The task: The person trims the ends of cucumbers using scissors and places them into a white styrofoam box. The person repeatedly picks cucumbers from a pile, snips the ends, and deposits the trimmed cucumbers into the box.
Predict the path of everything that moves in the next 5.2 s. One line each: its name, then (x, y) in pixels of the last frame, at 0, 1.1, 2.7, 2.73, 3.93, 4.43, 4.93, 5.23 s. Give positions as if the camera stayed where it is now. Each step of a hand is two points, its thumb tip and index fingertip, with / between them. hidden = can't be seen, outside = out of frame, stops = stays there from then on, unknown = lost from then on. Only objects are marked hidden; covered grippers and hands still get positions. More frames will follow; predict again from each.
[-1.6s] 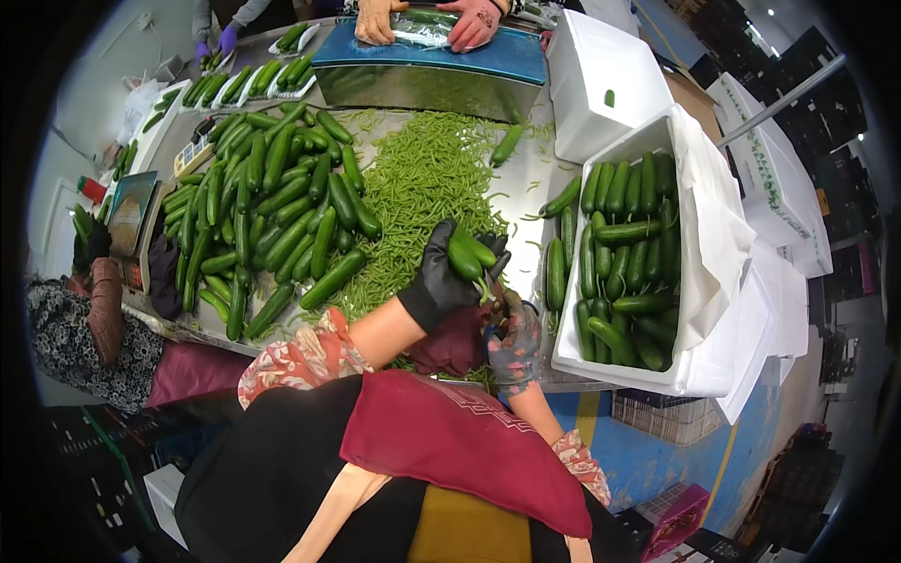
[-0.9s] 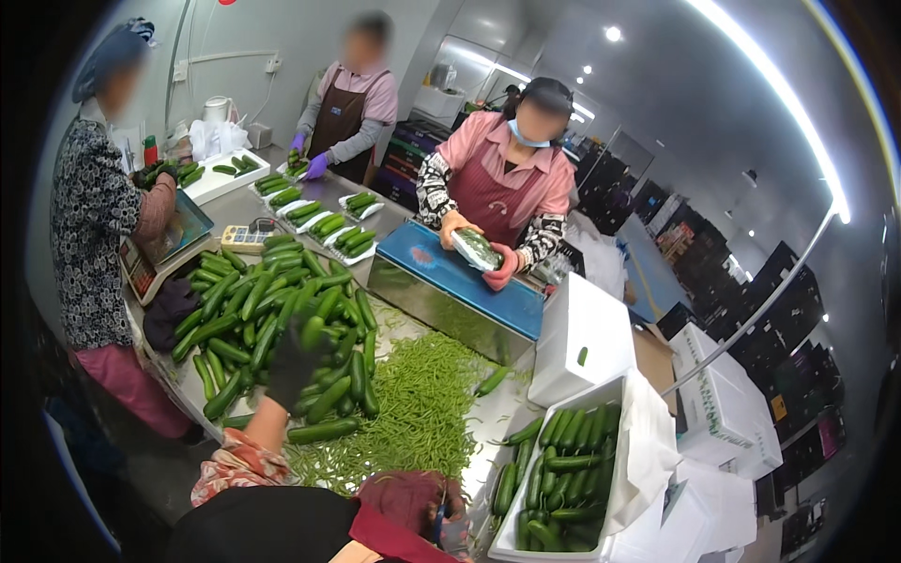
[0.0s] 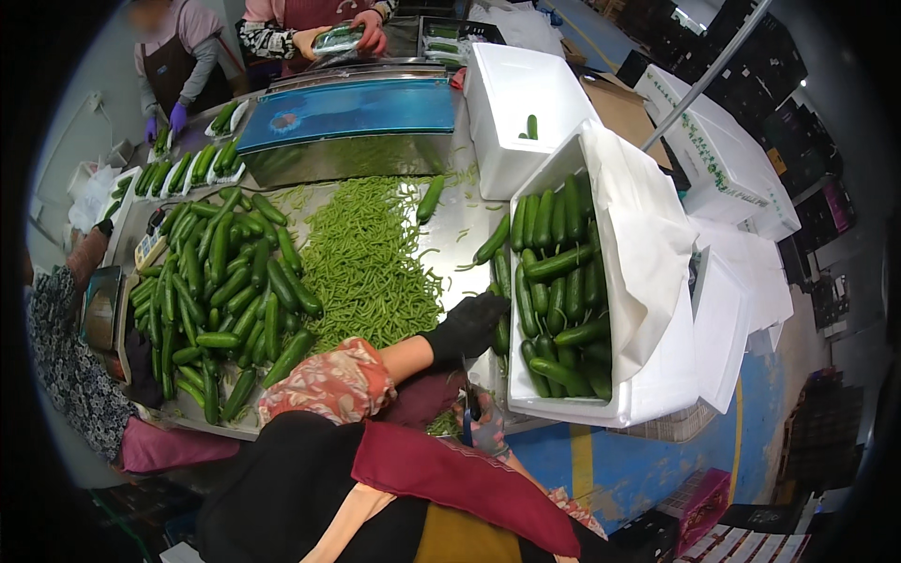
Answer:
blue-handled scissors: (466, 415) (482, 396) (480, 392) (479, 392) (440, 385) (446, 399) (448, 404) (455, 413)
pair of green cucumbers: (429, 198) (437, 189) (410, 243) (406, 246) (394, 335) (275, 274) hidden hidden
left hand: (489, 332)/(505, 305) (431, 216)/(431, 190) (430, 268)/(422, 222) (427, 270)/(418, 225) (367, 311)/(398, 307) (306, 286)/(279, 246) (235, 251)/(217, 225) (375, 265)/(367, 225)
right hand: (463, 412)/(458, 394) (473, 394)/(475, 381) (467, 396)/(467, 380) (467, 395)/(467, 381) (438, 376)/(438, 358) (439, 385)/(439, 366) (449, 394)/(441, 386) (467, 408)/(450, 391)

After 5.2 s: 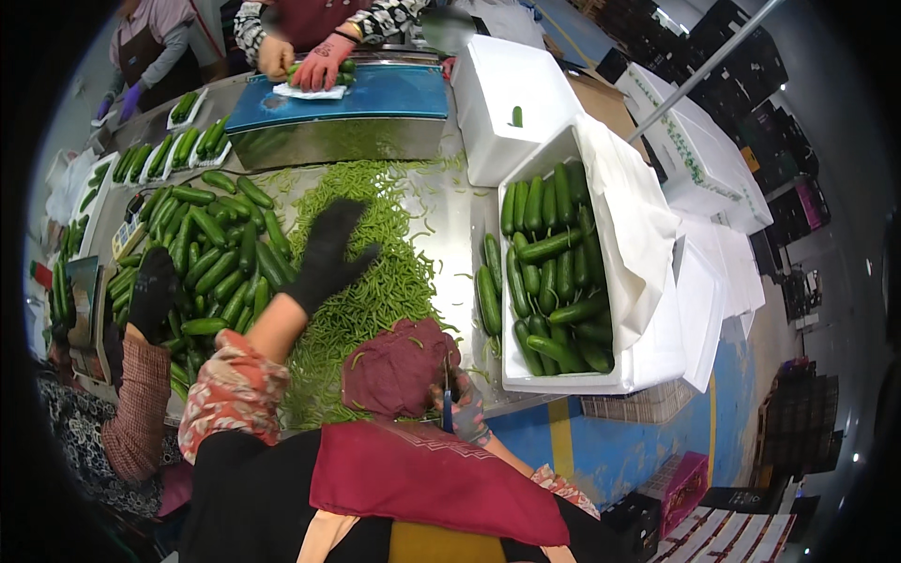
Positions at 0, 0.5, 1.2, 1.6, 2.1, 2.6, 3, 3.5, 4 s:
blue-handled scissors: (448, 394) (499, 404) (496, 388) (472, 369) (410, 341) (437, 328) (434, 349) (446, 355) (444, 349)
pair of green cucumbers: (555, 352) (539, 338) (520, 319) (400, 335) (386, 369) (409, 347) (393, 321) (407, 358) (413, 370)
left hand: (368, 247)/(361, 207) (554, 339)/(579, 316) (498, 346)/(516, 324) (388, 361)/(389, 334) (375, 380)/(397, 355) (402, 355)/(404, 324) (403, 352)/(401, 316) (395, 372)/(399, 341) (408, 376)/(405, 335)
right hand: (460, 389)/(442, 373) (511, 395)/(486, 391) (514, 373)/(486, 367) (473, 359)/(459, 345) (404, 346)/(407, 320) (436, 342)/(434, 320) (445, 336)/(426, 321) (437, 353)/(431, 341) (443, 342)/(430, 330)

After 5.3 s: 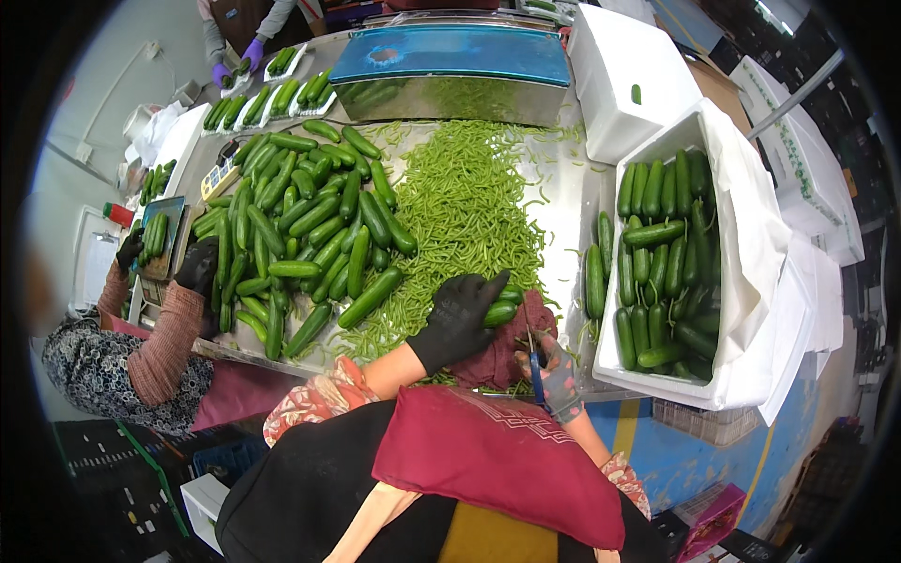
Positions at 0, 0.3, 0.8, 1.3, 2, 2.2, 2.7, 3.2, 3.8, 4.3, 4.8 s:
blue-handled scissors: (535, 369) (544, 357) (528, 353) (522, 341) (524, 333) (550, 364) (587, 410) (598, 409) (594, 406) (574, 374) (558, 365)
pair of green cucumbers: (501, 305) (453, 276) (423, 264) (448, 288) hidden hidden hidden hidden hidden hidden hidden
pair of green cucumbers: (653, 234) (653, 234) (653, 234) (653, 234) (653, 234) (653, 234) (653, 234) (662, 301) (616, 321) (536, 308) (492, 274)
left hand: (493, 328)/(504, 275) (446, 245)/(478, 247) (406, 233)/(444, 233) (421, 258)/(459, 253) (333, 182)/(360, 167) (456, 200)/(481, 190) (663, 286)/(674, 254) (654, 319)/(656, 303) (605, 349)/(621, 334) (528, 340)/(544, 309) (497, 274)/(519, 272)
right hand: (524, 363)/(527, 338) (557, 341)/(533, 340) (538, 335)/(517, 332) (522, 330)/(526, 308) (523, 338)/(531, 305) (547, 365)/(548, 340) (581, 405)/(579, 393) (602, 403)/(588, 386) (602, 401)/(584, 387) (588, 363)/(573, 353) (546, 369)/(562, 338)

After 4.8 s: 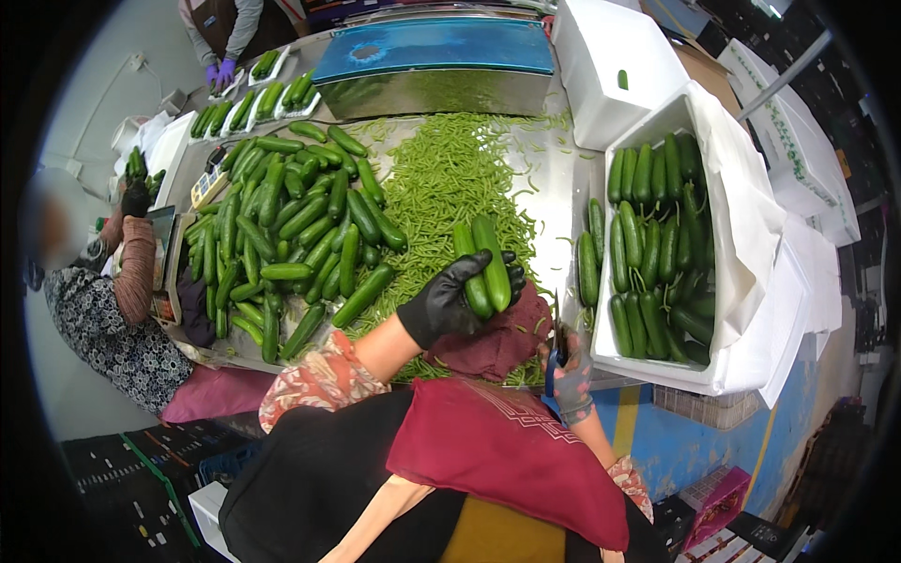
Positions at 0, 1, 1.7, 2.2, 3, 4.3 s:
blue-handled scissors: (553, 352) (535, 362) (573, 381) (570, 378) (603, 362) (547, 283)
pair of green cucumbers: (629, 325) (629, 325) (619, 341) (610, 343) (573, 323) (456, 302)
small green cucumber: hidden hidden hidden hidden (586, 309) (520, 308)
left hand: (485, 264)/(508, 261) (297, 161)/(320, 141) (600, 331)/(618, 318) (588, 342)/(608, 319) (576, 356)/(598, 315) (462, 332)/(452, 297)
right hand: (541, 357)/(556, 325) (532, 373)/(538, 345) (570, 381)/(566, 360) (566, 378)/(571, 355) (611, 369)/(599, 338) (551, 278)/(543, 263)

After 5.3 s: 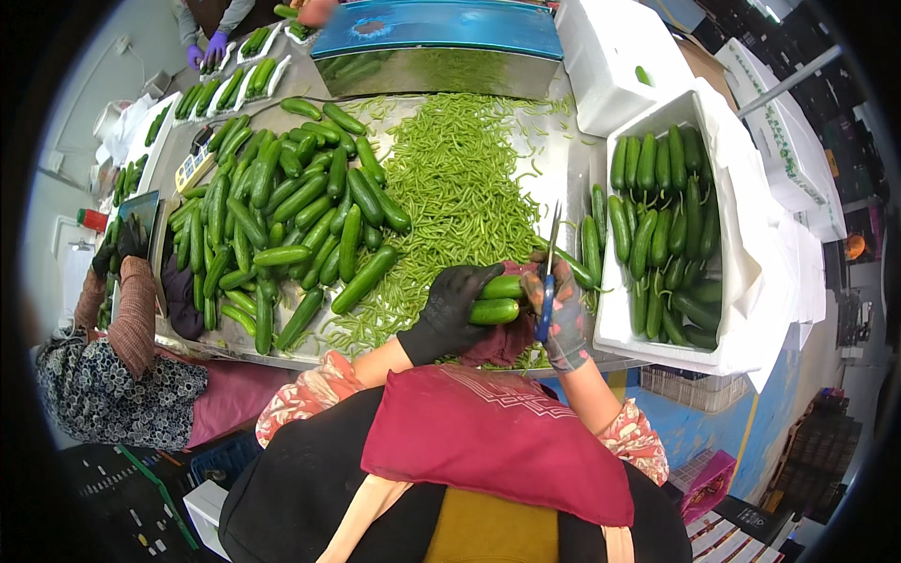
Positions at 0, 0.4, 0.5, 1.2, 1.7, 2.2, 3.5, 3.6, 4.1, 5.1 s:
blue-handled scissors: (548, 281) (544, 320) (536, 332) (527, 324) (519, 325) (541, 347) (563, 327) (562, 326) (543, 336) (526, 300)
pair of green cucumbers: (496, 298) (461, 262) (464, 263) (485, 277) (435, 253) hidden hidden hidden hidden hidden
pair of green cucumbers: (570, 267) (570, 267) (570, 267) (570, 267) (570, 267) (570, 267) (565, 269) (562, 269) (523, 270) (461, 267)
left hand: (496, 322)/(501, 268) (464, 247)/(491, 243) (451, 235)/(485, 235) (461, 247)/(501, 257) (403, 226)/(442, 227) (523, 243)/(531, 216) (549, 291)/(565, 246) (545, 289)/(561, 245) (517, 289)/(524, 242) (446, 233)/(481, 229)
right hand: (559, 267)/(536, 257) (543, 307)/(538, 287) (529, 324)/(539, 297) (519, 330)/(528, 307) (512, 327)/(514, 302) (533, 348)/(535, 332) (547, 337)/(565, 310) (549, 335)/(562, 310) (549, 321)/(540, 309) (544, 286)/(520, 272)

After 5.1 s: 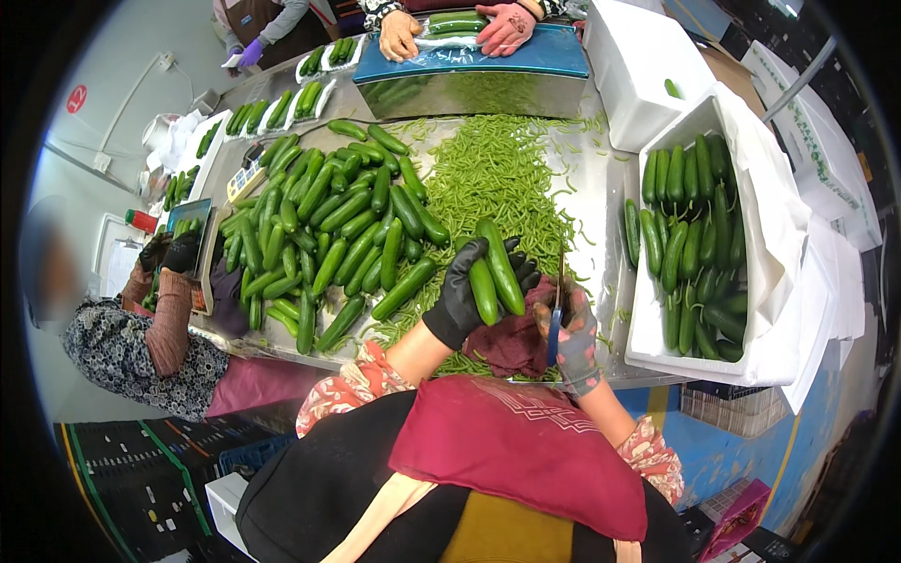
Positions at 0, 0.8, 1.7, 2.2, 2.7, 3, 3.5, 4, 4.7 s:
blue-handled scissors: (556, 310) (541, 312) (561, 324) (575, 357) (606, 381) (599, 372) (594, 377) (594, 373) (598, 358)
pair of green cucumbers: (493, 276) (495, 280) (322, 240) hidden hidden hidden hidden hidden hidden
left hand: (479, 244)/(513, 240) (474, 249)/(510, 259) (287, 222)/(312, 212) (468, 176)/(473, 151) (696, 199)/(678, 156) (709, 205)/(700, 153) (694, 216)/(703, 165) (678, 205)/(689, 160) (669, 182)/(654, 149)
right hand: (574, 296)/(551, 283) (557, 292)/(536, 284) (551, 324)/(554, 297) (561, 356)/(574, 329) (617, 365)/(595, 368) (603, 370)/(595, 362) (587, 385)/(590, 365) (591, 380)/(589, 364) (595, 382)/(597, 352)

